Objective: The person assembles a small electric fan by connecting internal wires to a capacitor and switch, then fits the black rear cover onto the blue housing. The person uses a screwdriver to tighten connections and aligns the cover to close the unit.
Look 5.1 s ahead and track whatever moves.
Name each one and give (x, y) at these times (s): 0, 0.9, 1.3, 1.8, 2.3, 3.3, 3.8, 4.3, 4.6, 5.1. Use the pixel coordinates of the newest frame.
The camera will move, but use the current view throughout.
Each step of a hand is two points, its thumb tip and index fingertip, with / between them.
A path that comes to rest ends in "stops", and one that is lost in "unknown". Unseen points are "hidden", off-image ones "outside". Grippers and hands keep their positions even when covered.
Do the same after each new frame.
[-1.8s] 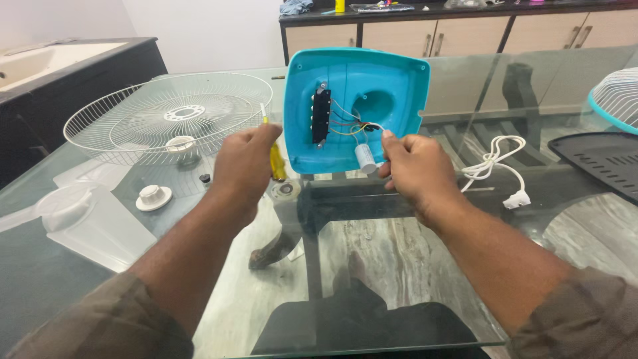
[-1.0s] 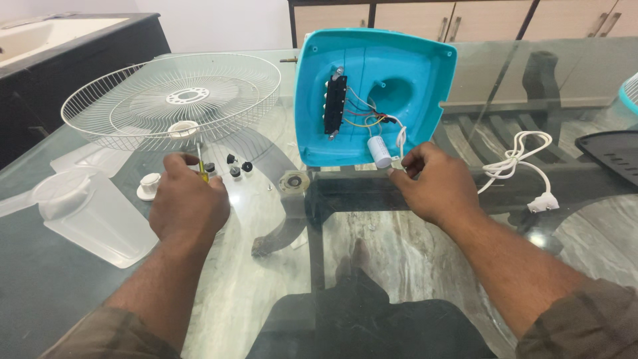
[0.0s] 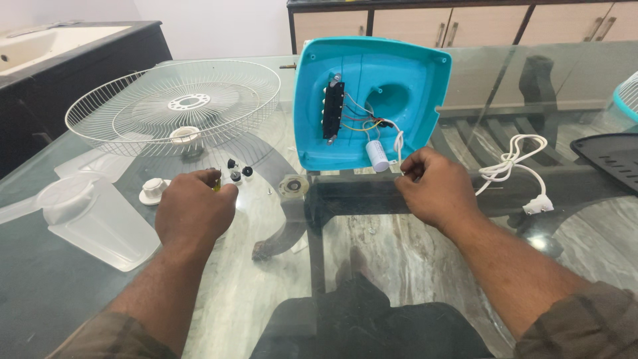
yellow screwdriver: (216, 185) (215, 198) (214, 204) stops
white power cord with plug: (506, 165) (510, 164) (509, 164) (510, 159) (553, 143) (507, 129) (505, 126) (506, 127) stops
left hand: (229, 191)/(218, 176) (233, 162)/(216, 126) (310, 160)/(266, 120) (320, 174)/(280, 132) (324, 175)/(286, 134) (325, 174)/(281, 131) (343, 182)/(271, 132) (339, 178)/(270, 132) (328, 177)/(279, 139) (302, 170)/(242, 134)
right hand: (400, 182)/(407, 172) (405, 179)/(412, 162) (409, 176)/(409, 154) (417, 158)/(414, 146) (459, 127)/(460, 125) (437, 108)/(415, 113) (432, 106)/(423, 120) (433, 111)/(428, 120) (432, 113)/(460, 124) (423, 128)/(466, 130)

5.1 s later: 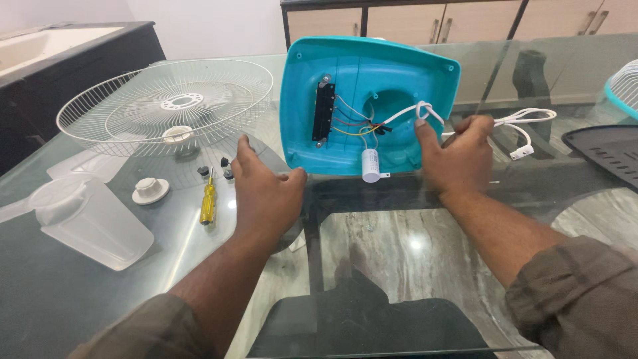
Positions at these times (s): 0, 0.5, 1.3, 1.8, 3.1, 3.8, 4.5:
white cylindrical capacitor: (370, 166) (365, 171) (378, 166) (386, 159) (384, 145) (382, 131) (383, 130)
left hand: (299, 168)/(238, 133) (258, 190)/(257, 176) (266, 189)/(267, 189) (276, 181)/(275, 184) (362, 187)/(359, 186) stops
right hand: (420, 125)/(463, 127) (377, 178)/(392, 178) (375, 180)/(395, 175) (382, 172)/(401, 146) (381, 160)/(381, 137) (384, 149)/(392, 139) (384, 143)/(393, 125)

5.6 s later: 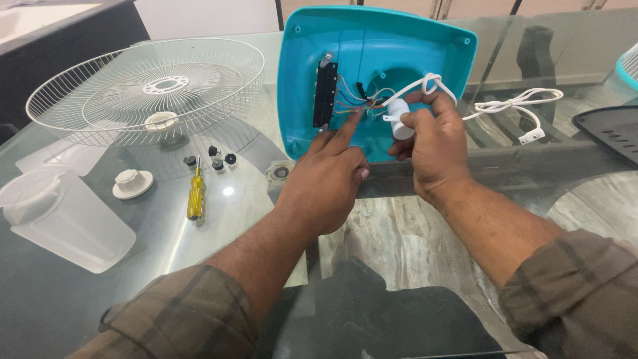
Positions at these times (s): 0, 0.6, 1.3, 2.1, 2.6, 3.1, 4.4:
white cylindrical capacitor: (400, 119) (380, 128) (398, 109) (399, 93) (398, 91) (396, 93) (378, 118)
left hand: (362, 173)/(357, 173) (363, 173)/(357, 172) (363, 174)/(358, 171) (361, 173)/(356, 171) (362, 172)/(355, 173) (363, 171)/(355, 169) (351, 155)/(340, 156)
right hand: (410, 118)/(406, 101) (370, 132)/(377, 115) (382, 120)/(390, 102) (401, 94)/(388, 92) (402, 92)/(390, 88) (397, 92)/(386, 93) (370, 134)/(375, 109)

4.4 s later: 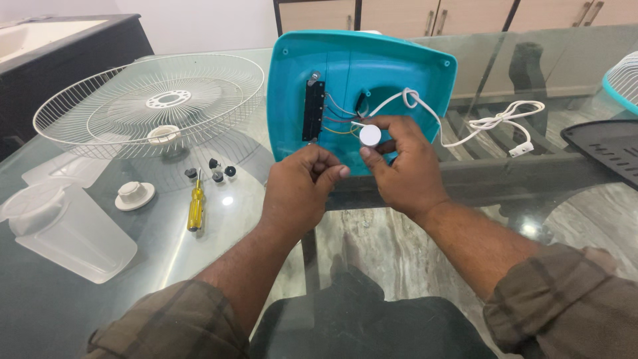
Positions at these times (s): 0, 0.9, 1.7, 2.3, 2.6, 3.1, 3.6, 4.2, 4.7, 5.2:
white cylindrical capacitor: (370, 135) (350, 164) (349, 169) (348, 166) (345, 169) (361, 164) (366, 157) (385, 129) (385, 123) (386, 118)
left hand: (345, 170)/(335, 171) (332, 160)/(324, 155) (332, 163)/(318, 140) (335, 159)/(331, 152) (332, 159)/(330, 154) (341, 163)/(338, 162) (341, 162)/(344, 158) (346, 158)/(342, 169) stops
right hand: (362, 150)/(367, 126) (348, 180)/(349, 156) (352, 184)/(346, 159) (347, 180)/(342, 158) (342, 188)/(344, 158) (344, 174)/(352, 156) (347, 165)/(356, 151) (373, 121)/(377, 119) (373, 108)/(375, 104) (373, 106)/(379, 101)

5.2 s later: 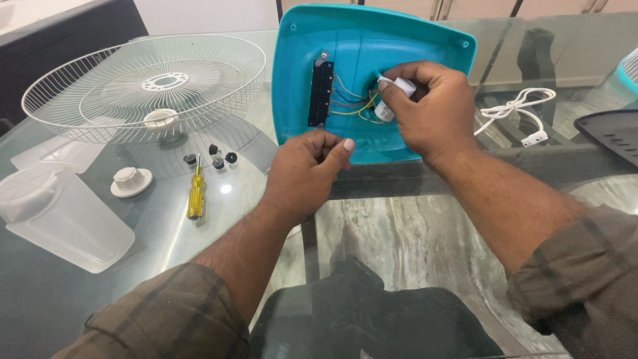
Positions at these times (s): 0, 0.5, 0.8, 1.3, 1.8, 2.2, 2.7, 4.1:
yellow screwdriver: (195, 191) (195, 191) (195, 191) (195, 191) (195, 191) (225, 178) (261, 162) (363, 127)
left hand: (350, 144)/(346, 154) (351, 144)/(345, 154) (351, 143)/(344, 153) (366, 163)/(354, 167) (290, 130)/(281, 129) (222, 185)/(220, 174) (267, 174)/(246, 146) (359, 106)/(362, 100)
right hand: (381, 85)/(388, 81) (384, 82)/(399, 102) (384, 82)/(385, 101) (388, 79)/(381, 96) (383, 79)/(380, 111) (378, 81)/(377, 109) (379, 79)/(380, 100) (384, 85)/(383, 92)

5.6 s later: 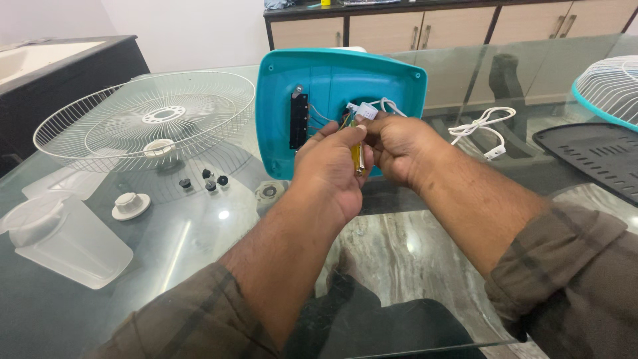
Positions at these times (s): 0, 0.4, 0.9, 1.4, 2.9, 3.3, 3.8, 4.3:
yellow screwdriver: (356, 150) (358, 152) (363, 152) (364, 155) (351, 146) (354, 142) (351, 136) (364, 142)
left hand: (360, 128)/(338, 124) (364, 127)/(345, 121) (368, 123)/(357, 114) (368, 123)/(359, 119) (364, 109)/(366, 130) (356, 114)/(361, 127) (338, 113)/(363, 131) (357, 112)/(358, 127)
right hand: (360, 115)/(355, 118) (365, 118)/(361, 118) (360, 122)/(354, 123) (394, 137)/(382, 166) (357, 133)/(344, 147) (368, 128)/(339, 146) (360, 129)/(343, 142) (370, 118)/(353, 142)

